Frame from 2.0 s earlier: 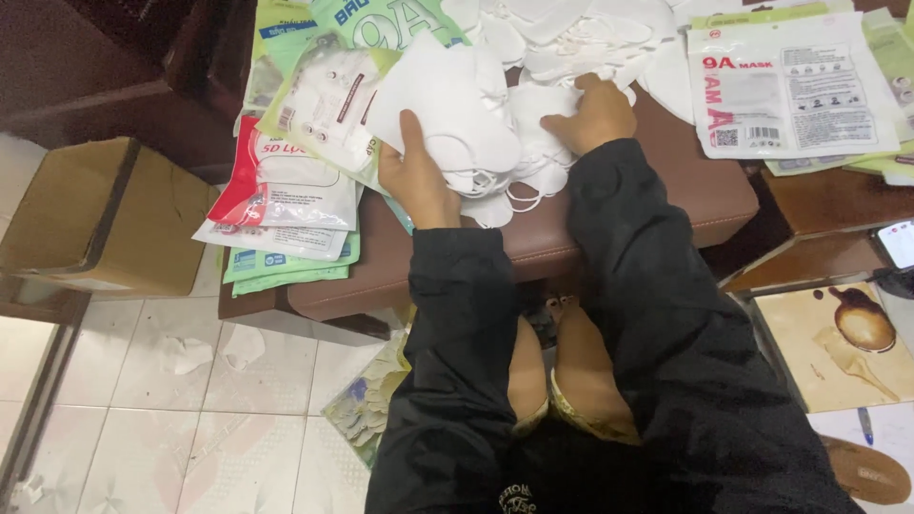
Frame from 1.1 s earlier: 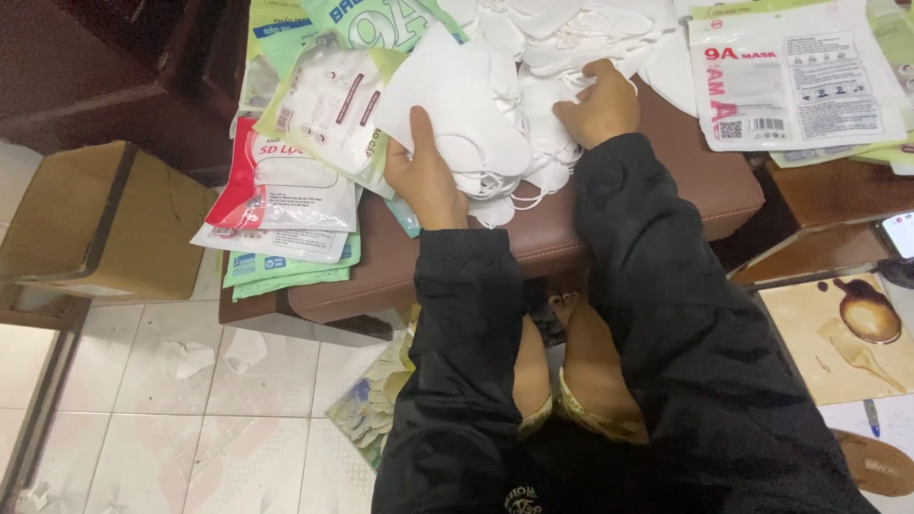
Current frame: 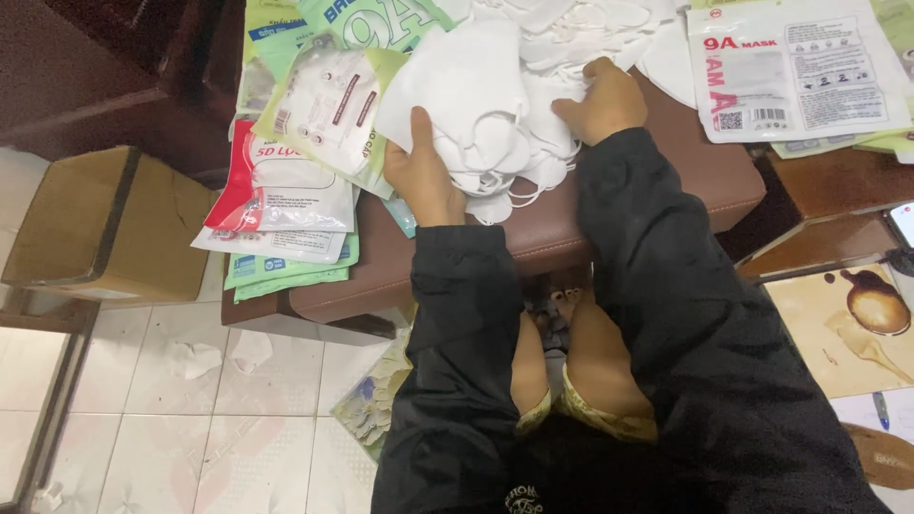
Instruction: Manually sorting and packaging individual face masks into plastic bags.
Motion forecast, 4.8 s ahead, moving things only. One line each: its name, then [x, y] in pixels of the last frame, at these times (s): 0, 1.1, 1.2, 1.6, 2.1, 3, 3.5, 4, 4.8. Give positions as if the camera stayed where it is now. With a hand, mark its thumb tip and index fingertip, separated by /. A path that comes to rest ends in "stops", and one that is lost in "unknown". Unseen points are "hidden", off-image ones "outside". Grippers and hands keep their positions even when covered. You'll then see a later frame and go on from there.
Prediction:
stack of white face masks: [460, 103] [479, 111] [459, 106] [454, 105] [472, 108] [290, 188] [249, 240] [223, 250] [224, 254]
yellow-green mask bags: [331, 103] [331, 103] [331, 103] [331, 103] [331, 103] [373, 121] [339, 81] [309, 55] [320, 51]
green 9A mask bags: [374, 24] [374, 24] [374, 24] [374, 24] [374, 24] [374, 24] [341, 30] [367, 90] [332, 105]
teal mask bags: [401, 214] [401, 214] [401, 214] [401, 214] [401, 214] [401, 214] [401, 214] [401, 214] [413, 36]
white folded face mask: hidden hidden [547, 112] [543, 106] [541, 48] hidden hidden hidden hidden
left hand: [416, 116]/[413, 108] [452, 110]/[442, 106] [423, 113]/[406, 105] [418, 118]/[409, 109] [448, 101]/[444, 96] [250, 226]/[250, 185] [208, 274]/[207, 234] [185, 287]/[183, 256] [186, 288]/[176, 258]
right hand: [563, 108]/[588, 75] [557, 51]/[558, 32] [575, 66]/[573, 58] [559, 100]/[560, 100] [598, 36]/[605, 36] [415, 136]/[442, 88] [436, 63]/[438, 49] [409, 30]/[425, 24] [495, 0]/[493, 1]

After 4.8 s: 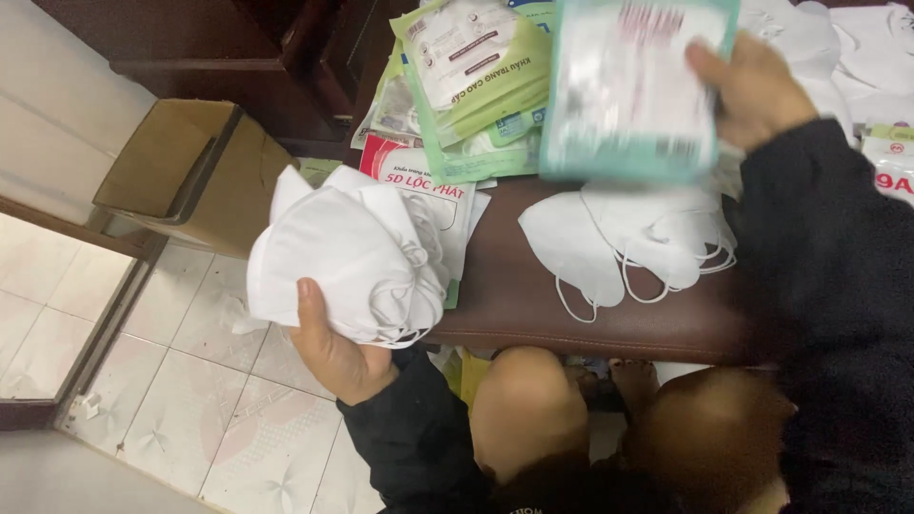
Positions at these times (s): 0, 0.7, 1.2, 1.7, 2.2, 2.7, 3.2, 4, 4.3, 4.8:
stack of white face masks: [347, 257] [539, 198] [589, 184] [621, 176] [625, 175] [627, 179] [628, 181] [619, 173] [571, 160] [552, 154]
teal mask bags: [636, 89] [860, 179] stops
white folded face mask: hidden hidden [744, 142] [729, 151] [785, 124] hidden hidden hidden hidden hidden
white folded face mask: hidden hidden hidden hidden hidden hidden hidden hidden [645, 177] [658, 141]
left hand: [309, 288]/[297, 246] [500, 219]/[491, 183] [559, 189]/[547, 168] [596, 164]/[591, 155] [613, 165]/[599, 145] [614, 175]/[548, 121] [595, 179]/[543, 117] [592, 173]/[571, 155] [542, 172]/[535, 139] [528, 169]/[521, 146]
right hand: [699, 49]/[688, 45] [705, 110]/[794, 59] [689, 195]/[674, 187] [752, 177]/[792, 153] [892, 113]/[905, 93] [746, 128]/[743, 116] [793, 151]/[808, 141] [713, 136]/[709, 131] [655, 170]/[681, 154] [696, 147]/[707, 149]

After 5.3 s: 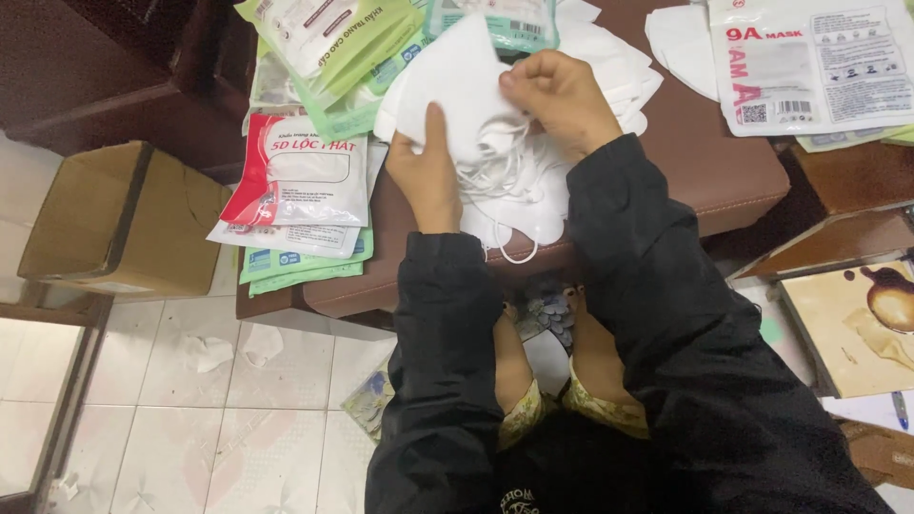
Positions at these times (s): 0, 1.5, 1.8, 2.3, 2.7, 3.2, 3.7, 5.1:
stack of white face masks: [436, 107] [451, 112] [426, 112] [401, 114] [444, 113] [426, 115] [445, 114] [420, 115]
white folded face mask: hidden hidden [512, 112] [516, 50] [459, 94] hidden hidden hidden
left hand: [434, 112]/[431, 111] [440, 119]/[422, 115] [411, 132]/[342, 100] [388, 130]/[372, 113] [423, 118]/[418, 120] [405, 131]/[357, 105] [412, 107]/[425, 103] [393, 124]/[399, 124]
right hand: [507, 83]/[512, 83] [516, 62]/[520, 58] [504, 134]/[525, 80] [564, 42]/[574, 30] [510, 70]/[512, 65] [532, 83]/[535, 82] [522, 63]/[529, 57] [552, 69]/[556, 69]

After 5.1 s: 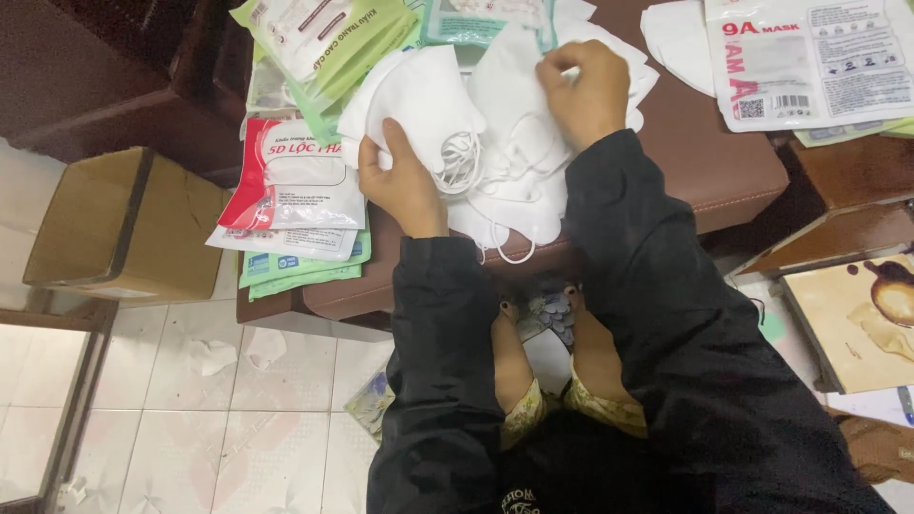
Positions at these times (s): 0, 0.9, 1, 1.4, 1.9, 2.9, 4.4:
stack of white face masks: [414, 117] [434, 120] [433, 124] [429, 121] [446, 123] [477, 122] [461, 121]
white folded face mask: [511, 86] [467, 91] [476, 77] [505, 56] hidden hidden hidden
left hand: [388, 127]/[394, 127] [407, 120]/[419, 120] [393, 125]/[408, 126] [393, 126]/[410, 129] [410, 125]/[406, 119] [426, 126]/[436, 120] [469, 128]/[442, 119]
right hand: [546, 67]/[550, 68] [508, 88]/[519, 85] [523, 70]/[536, 62] [559, 39]/[559, 29] [544, 101]/[522, 17] [495, 139]/[505, 108] [497, 135]/[508, 69]

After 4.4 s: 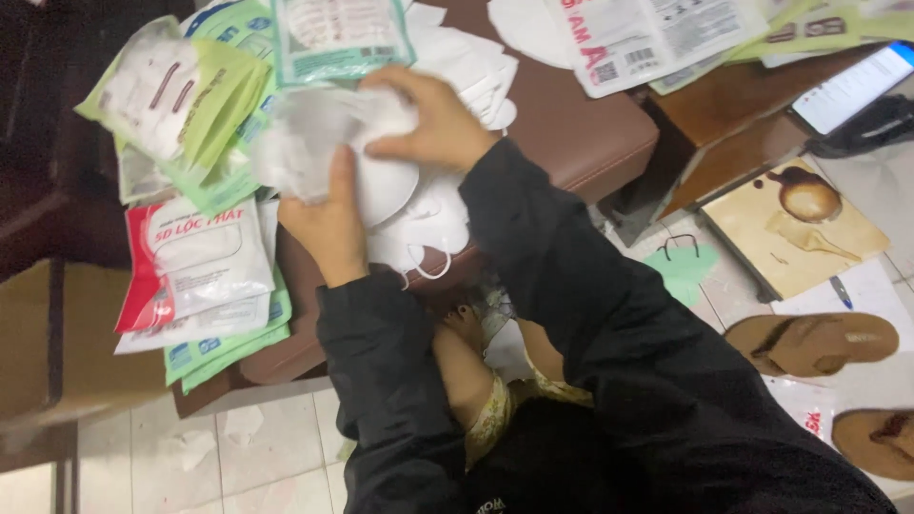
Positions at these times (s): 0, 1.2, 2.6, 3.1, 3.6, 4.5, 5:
stack of white face masks: [336, 150] [310, 147] stops
left hand: [343, 156]/[316, 153] [291, 162]/[316, 134] stops
right hand: [379, 154]/[366, 88] [375, 135]/[353, 120] [357, 137]/[345, 117] [362, 139]/[348, 116] [358, 128]/[339, 112] [370, 148]/[332, 78] [367, 142]/[347, 92]

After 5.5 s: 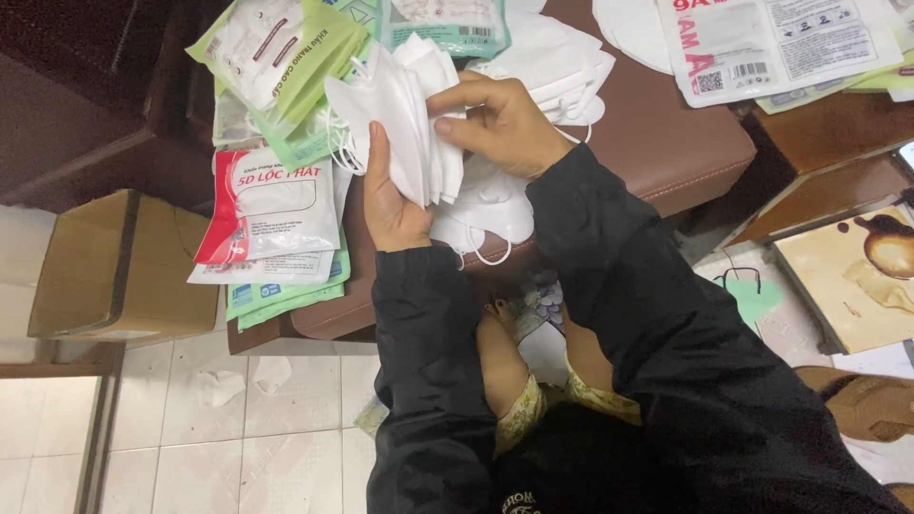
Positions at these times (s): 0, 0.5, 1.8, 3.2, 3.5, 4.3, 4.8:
stack of white face masks: [397, 120] [396, 120] [399, 119] [543, 35] [551, 25] outside outside
left hand: [377, 132]/[402, 110] [376, 132]/[399, 112] [378, 132]/[395, 113] [444, 154]/[391, 120] [437, 136]/[417, 115] [627, 102]/[631, 67] [626, 107]/[628, 87]
right hand: [444, 129]/[430, 116] [454, 139]/[428, 87] [446, 135]/[422, 79] [570, 23]/outside [577, 30]/[602, 4] outside outside

